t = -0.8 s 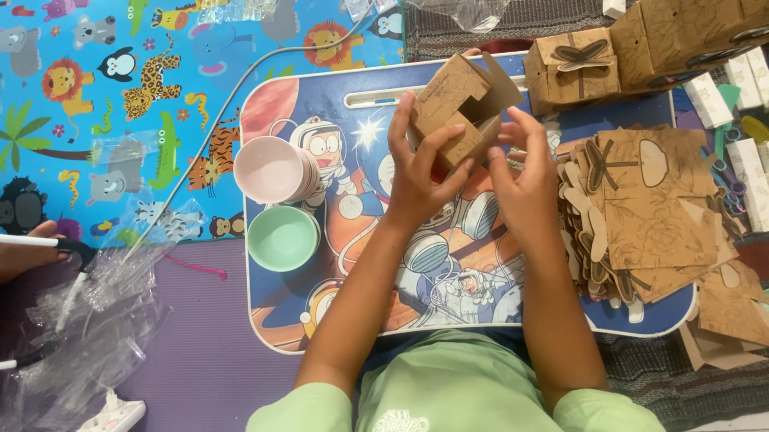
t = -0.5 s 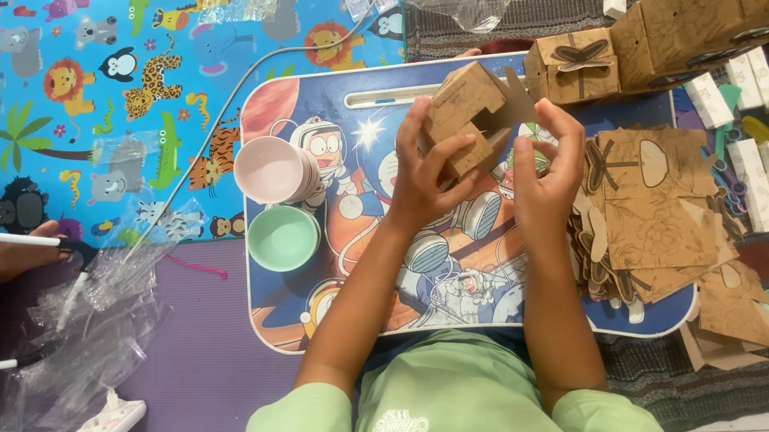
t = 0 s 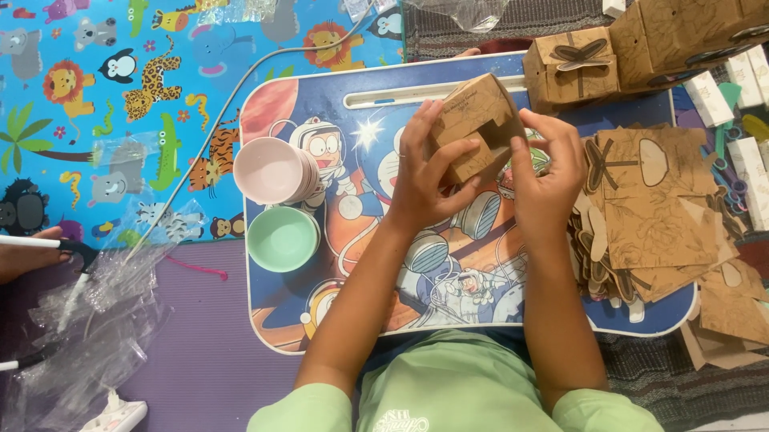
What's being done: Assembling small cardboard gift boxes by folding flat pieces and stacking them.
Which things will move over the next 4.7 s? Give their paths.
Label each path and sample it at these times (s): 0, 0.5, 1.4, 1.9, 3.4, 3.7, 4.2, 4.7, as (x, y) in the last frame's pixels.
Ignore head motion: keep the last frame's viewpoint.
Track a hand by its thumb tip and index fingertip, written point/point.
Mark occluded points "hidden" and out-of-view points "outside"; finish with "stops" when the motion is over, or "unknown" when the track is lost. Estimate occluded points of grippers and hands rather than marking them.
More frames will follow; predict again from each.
right hand: (520, 138)/(525, 112) (503, 140)/(497, 125) (515, 139)/(496, 128) (519, 140)/(497, 140) (496, 152)/(492, 142) (490, 154)/(488, 140) (490, 158)/(482, 138) (488, 153)/(483, 136)

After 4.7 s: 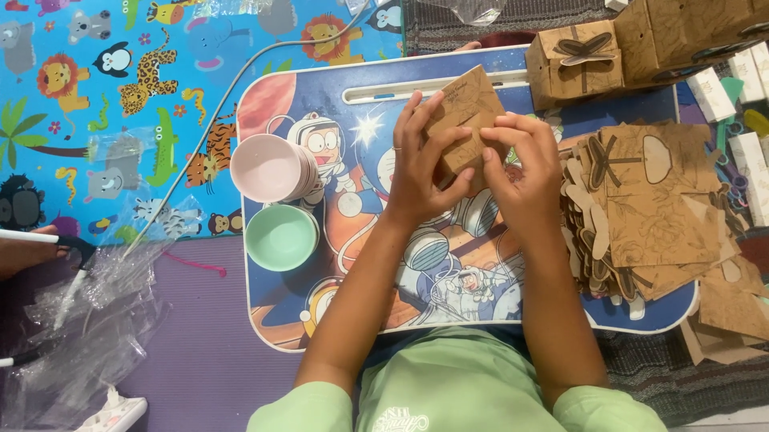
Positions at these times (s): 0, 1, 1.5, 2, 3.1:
small brown cardboard gift box: (466, 122) (460, 106) (462, 107) (463, 112) (473, 116)
left hand: (471, 169)/(471, 134) (438, 148)/(448, 134) (438, 146)/(446, 143) (438, 146)/(444, 147) (478, 163)/(435, 111)
right hand: (490, 149)/(485, 132) (501, 144)/(490, 123) (499, 139)/(495, 139) (496, 141)/(496, 149) (510, 137)/(508, 149)

